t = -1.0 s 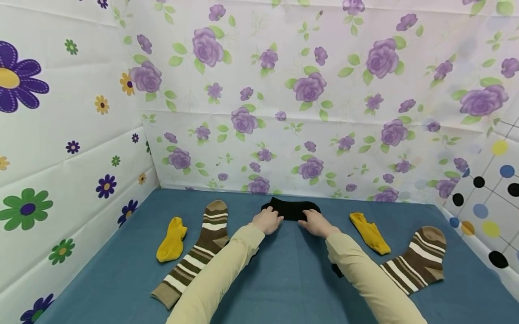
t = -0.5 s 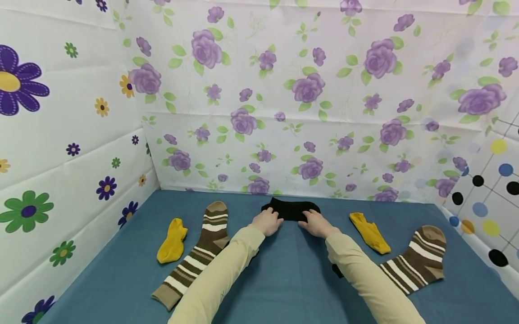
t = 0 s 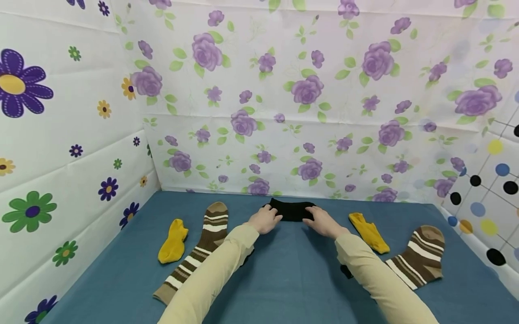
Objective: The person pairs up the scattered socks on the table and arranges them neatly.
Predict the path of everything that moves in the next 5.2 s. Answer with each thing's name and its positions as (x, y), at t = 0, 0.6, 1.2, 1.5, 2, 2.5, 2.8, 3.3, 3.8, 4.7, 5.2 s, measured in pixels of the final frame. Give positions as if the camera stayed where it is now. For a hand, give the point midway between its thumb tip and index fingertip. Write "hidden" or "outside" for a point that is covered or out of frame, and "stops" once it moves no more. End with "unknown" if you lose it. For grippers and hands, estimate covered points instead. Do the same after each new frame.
yellow ankle sock: (369, 234) (369, 234) (369, 234) (369, 234) (367, 232) (366, 232) (360, 233) (353, 237) (355, 238) (357, 243) (355, 243)
left hand: (276, 213) (279, 211) (291, 218) (301, 220) (317, 229) (324, 235) (326, 237) (331, 236) (332, 233) (334, 233) (328, 229)
right hand: (301, 213) (314, 214) (337, 214) (349, 217) (359, 229) (359, 236) (355, 238) (350, 243) (354, 239) (361, 237) (364, 245)

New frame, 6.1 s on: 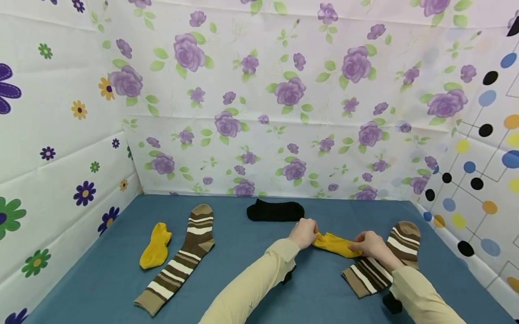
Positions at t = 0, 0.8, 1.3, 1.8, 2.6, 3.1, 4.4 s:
yellow ankle sock: (337, 245) (331, 244) (325, 241) (316, 239) (305, 235) (296, 234) (284, 238)
left hand: (312, 232) (304, 233) (300, 231) (292, 228) (281, 227) (272, 227) (259, 232)
right hand: (347, 243) (343, 238) (337, 234) (328, 231) (316, 227) (309, 226) (296, 228)

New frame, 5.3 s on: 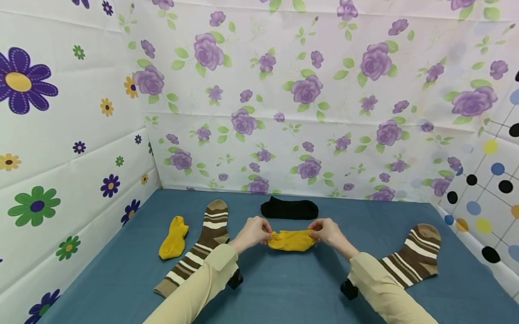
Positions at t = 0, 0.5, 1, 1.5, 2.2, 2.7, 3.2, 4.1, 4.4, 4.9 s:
left hand: (269, 234) (268, 236) (267, 238) (265, 237) (257, 232) (249, 229) (242, 226) (205, 216) (197, 218) (186, 217)
right hand: (305, 230) (304, 233) (305, 235) (305, 235) (307, 230) (304, 229) (292, 224) (268, 224) (262, 227) (251, 229)

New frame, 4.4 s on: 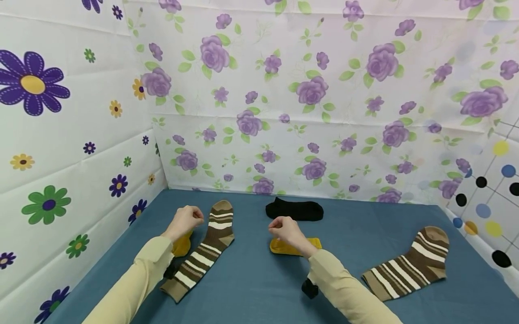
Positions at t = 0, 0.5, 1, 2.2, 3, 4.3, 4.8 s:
left hand: (202, 218) (192, 217) (187, 214) (182, 214) (183, 218) (178, 219) (176, 220)
right hand: (267, 227) (256, 230) (243, 232) (202, 242) (186, 246) (183, 252) (182, 246)

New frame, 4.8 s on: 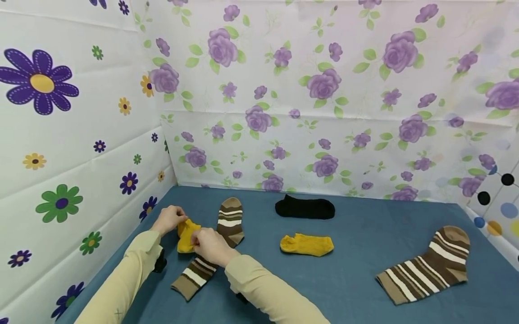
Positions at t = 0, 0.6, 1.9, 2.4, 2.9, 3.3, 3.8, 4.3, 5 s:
yellow ankle sock: (187, 236) (196, 226) (226, 216) (234, 216) (245, 216) (252, 217) (265, 221) (268, 232) (269, 233)
left hand: (185, 217) (191, 210) (211, 204) (219, 204) (228, 204) (233, 205) (246, 210) (250, 221) (253, 225)
right hand: (192, 244) (203, 232) (238, 216) (245, 214) (258, 214) (265, 214) (277, 216) (281, 224) (280, 223)

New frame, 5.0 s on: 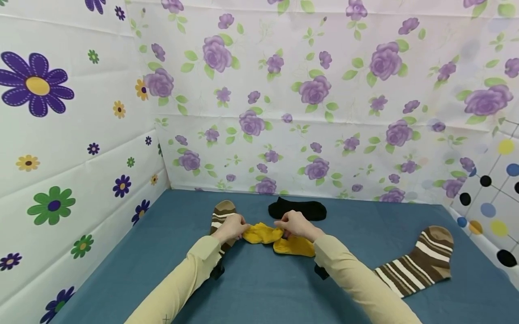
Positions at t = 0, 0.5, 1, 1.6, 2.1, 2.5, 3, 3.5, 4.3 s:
yellow ankle sock: (263, 234) (264, 231) (268, 226) (281, 225) (290, 228) (296, 233) (299, 239) (299, 241) (302, 242)
left hand: (246, 226) (247, 225) (252, 219) (264, 218) (272, 221) (277, 226) (279, 234) (279, 239) (292, 235)
right hand: (274, 225) (274, 226) (280, 220) (293, 220) (300, 222) (306, 225) (310, 231) (311, 235) (303, 234)

